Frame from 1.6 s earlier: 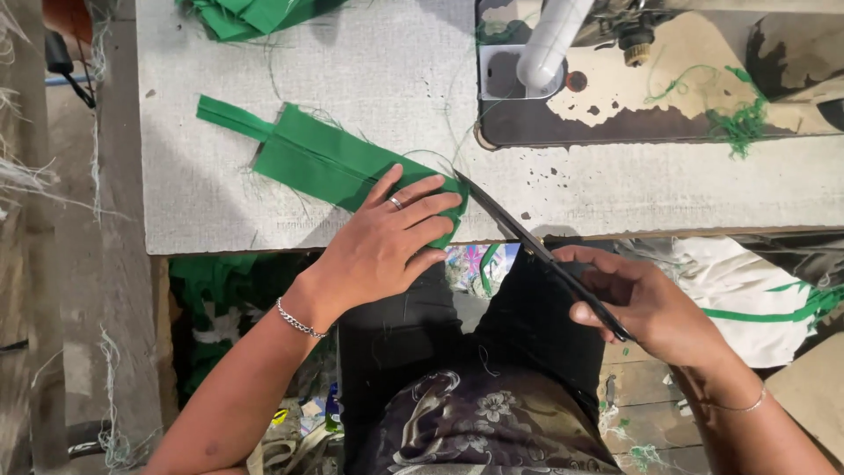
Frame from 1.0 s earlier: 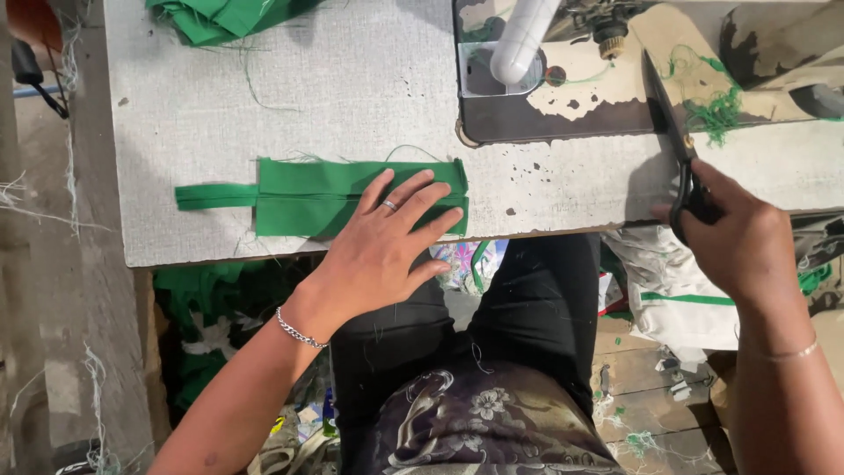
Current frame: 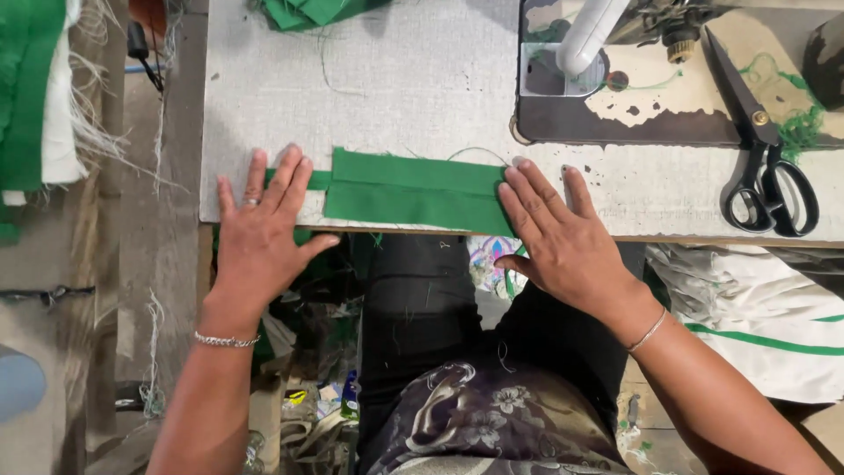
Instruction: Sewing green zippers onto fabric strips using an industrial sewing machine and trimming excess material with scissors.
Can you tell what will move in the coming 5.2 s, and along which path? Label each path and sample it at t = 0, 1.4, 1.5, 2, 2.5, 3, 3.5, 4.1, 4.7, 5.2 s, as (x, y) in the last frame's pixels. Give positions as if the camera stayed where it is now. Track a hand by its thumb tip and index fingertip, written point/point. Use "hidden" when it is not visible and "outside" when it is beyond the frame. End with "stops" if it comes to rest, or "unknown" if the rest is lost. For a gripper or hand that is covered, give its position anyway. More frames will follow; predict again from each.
green fabric strip with zipper: (402, 191) (467, 142) (469, 142) (489, 172) (481, 169) (469, 160) (470, 157) (500, 227) (497, 238) (493, 254)
large black scissors: (760, 120) (734, 248) (708, 265) (565, 307) (568, 300) (562, 311) (562, 310) (557, 288) stops
left hand: (335, 240)/(308, 160) (484, 257)/(511, 263) (503, 238)/(518, 252) (527, 279)/(532, 292) (520, 273)/(527, 281) (527, 262)/(525, 258) (525, 257)/(528, 259) (533, 345)/(528, 352) (530, 360)/(530, 359) (522, 376)/(522, 365)
right hand: (492, 260)/(500, 185) (714, 320)/(736, 330) (685, 338)/(700, 353) (564, 383)/(568, 376) (571, 379)/(563, 373) (556, 387)/(566, 382) (556, 384)/(579, 387) (558, 358)/(554, 371) (548, 359)/(552, 371) (567, 360)/(559, 378)

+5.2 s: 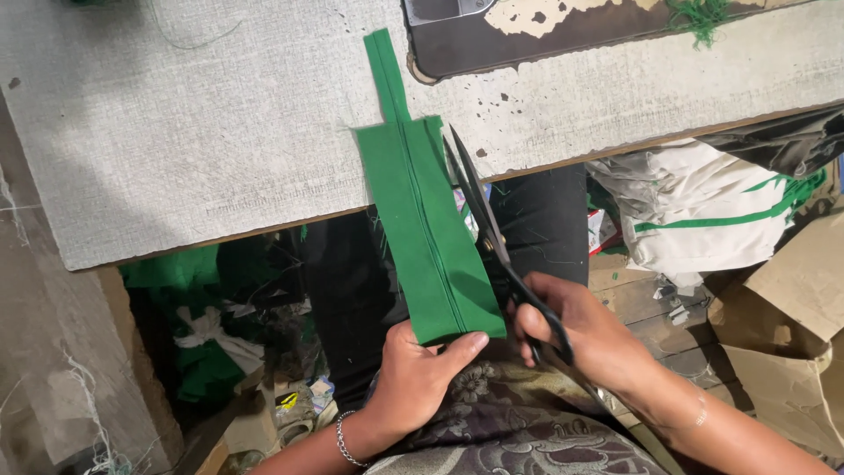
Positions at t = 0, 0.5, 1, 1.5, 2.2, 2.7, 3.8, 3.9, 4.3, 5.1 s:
green fabric strip with zipper: (423, 216) (429, 239) (426, 249) (431, 256) (252, 142) (302, 122) (345, 142) (344, 143) (353, 153) (382, 179)
large black scissors: (494, 241) (478, 224) (483, 244) (480, 237) (535, 190) (508, 259) (490, 252) (490, 251) (483, 252) (474, 239)
left hand: (482, 337)/(481, 325) (492, 362)/(488, 352) (487, 375)/(499, 357) (490, 383)/(502, 356) (147, 173)/(119, 116) (418, 248)/(396, 174) (417, 237)/(420, 223) (417, 238)/(420, 221) (421, 251)/(428, 238) (433, 278)/(443, 264)
right hand: (520, 312)/(520, 328) (493, 291)/(507, 306) (507, 315)/(507, 332) (492, 307)/(504, 313) (546, 265)/(558, 274) (539, 327)/(547, 334) (514, 328)/(527, 324) (508, 329)/(530, 326) (513, 326)/(520, 326) (495, 310)/(510, 315)

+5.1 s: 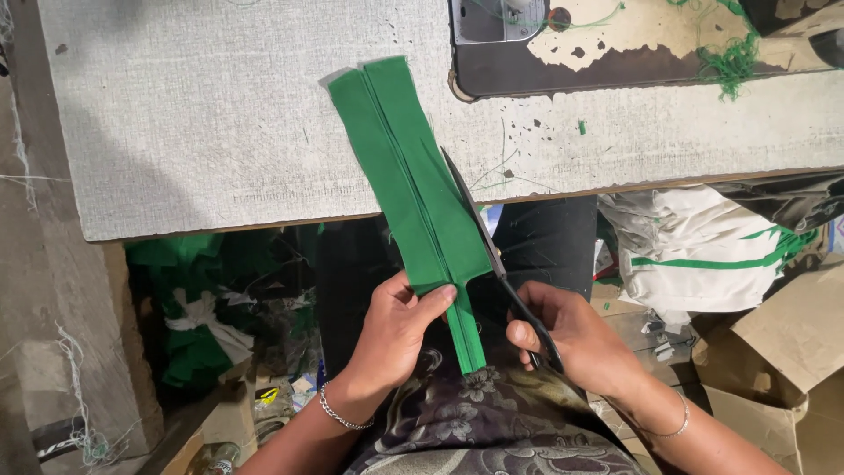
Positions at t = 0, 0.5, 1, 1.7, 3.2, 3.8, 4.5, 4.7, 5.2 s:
green fabric strip with zipper: (413, 185) (413, 184) (416, 188) (407, 183) (332, 333) (386, 197) (390, 188) (393, 184) (396, 185)
large black scissors: (494, 255) (502, 236) (494, 259) (546, 202) hidden hidden hidden hidden hidden
left hand: (452, 288)/(462, 276) (453, 287)/(463, 274) (451, 295)/(462, 274) (449, 286)/(456, 265) (240, 251)/(235, 255) (292, 90)/(295, 106) (192, 88)/(150, 79) outside outside
right hand: (509, 327)/(520, 333) (516, 306)/(520, 317) (519, 335)/(522, 340) (550, 245)/(563, 267) (276, 273)/(295, 283) (320, 100)/(357, 103) (324, 61)/(350, 91) (328, 51)/(352, 80) (329, 57)/(356, 75)

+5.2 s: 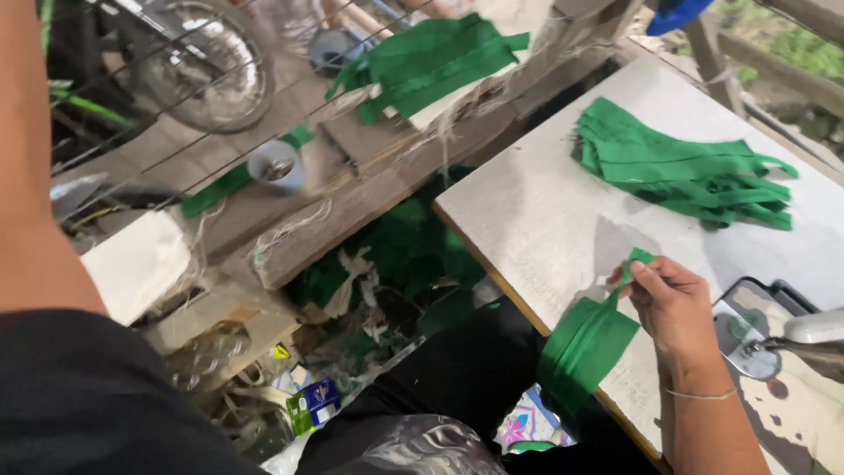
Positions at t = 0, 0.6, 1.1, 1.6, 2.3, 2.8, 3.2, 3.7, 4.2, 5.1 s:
green fabric strip with zipper: (587, 346) (621, 366) (618, 368) (619, 370) (620, 368) (625, 362) (624, 365) (628, 364) (627, 362) (643, 370)
small metal zipper slider: hidden hidden hidden hidden (640, 256) (682, 265) (674, 266) hidden hidden (718, 268)
left hand: (335, 130)/(362, 123) (255, 165)/(263, 170) (257, 169)/(258, 179) outside (655, 269)/(656, 263) (690, 271)/(695, 270) (676, 273)/(682, 268) unknown
right hand: (630, 265)/(636, 284) (669, 267)/(672, 282) (660, 267)/(661, 277) (658, 273)/(657, 278) (686, 266)/(678, 272) (697, 267)/(698, 272) (679, 272)/(685, 276) (685, 270)/(694, 281) (684, 266)/(687, 275) (736, 271)/(736, 283)

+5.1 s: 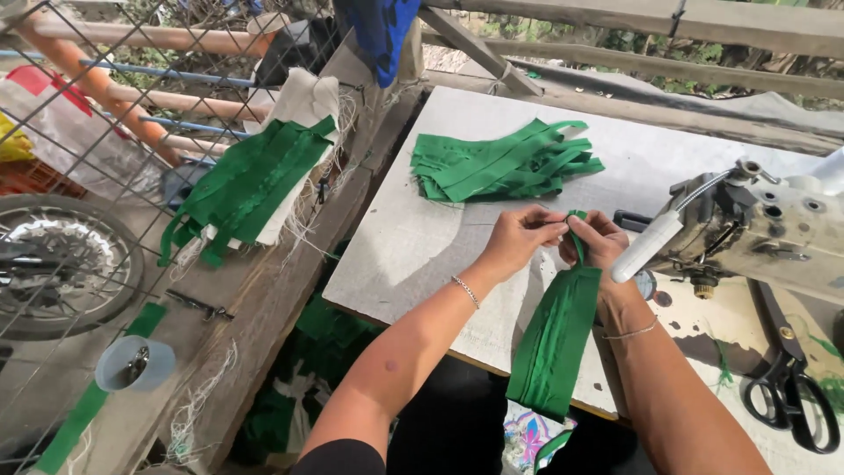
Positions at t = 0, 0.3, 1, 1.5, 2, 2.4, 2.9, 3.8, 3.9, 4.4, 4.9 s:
small metal zipper slider: (559, 222) (547, 227) (546, 225) (541, 215) (540, 219) (543, 221) (541, 222) (537, 224) (536, 223) (541, 220) (548, 223)
left hand: (567, 229)/(564, 217) (557, 227)/(554, 217) (555, 225)/(552, 223) (544, 217)/(545, 212) (544, 219)/(546, 212) (548, 223)/(547, 216) (535, 216)/(535, 209) (537, 223)/(533, 216) (539, 223)/(537, 209) (545, 220)/(540, 217) (546, 228)/(547, 219)
right hand: (571, 217)/(577, 226) (561, 223)/(570, 232) (562, 223)/(571, 231) (557, 226)/(558, 233) (556, 227)/(555, 234) (555, 225)/(556, 235) (554, 226)/(555, 231) (542, 228)/(546, 232) (544, 230)/(547, 232) (552, 226)/(552, 232) (556, 222)/(554, 230)

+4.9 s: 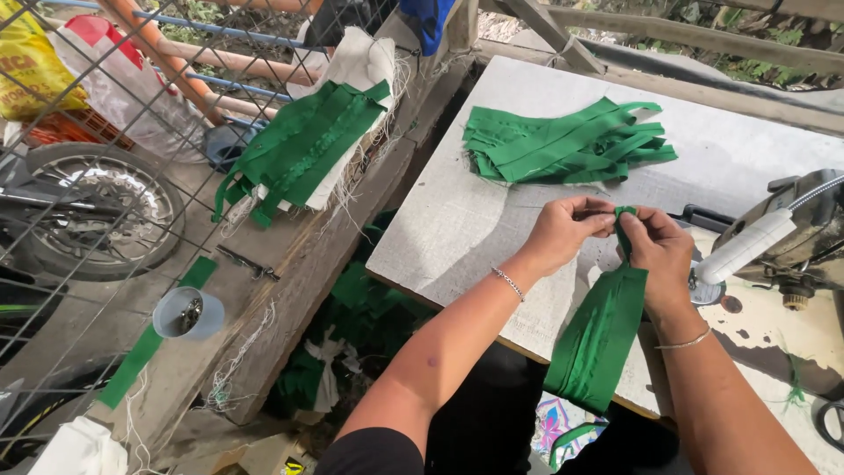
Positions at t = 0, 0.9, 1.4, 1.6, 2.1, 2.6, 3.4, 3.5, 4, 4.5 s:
right hand: (625, 214)/(621, 222) (608, 222)/(611, 228) stops

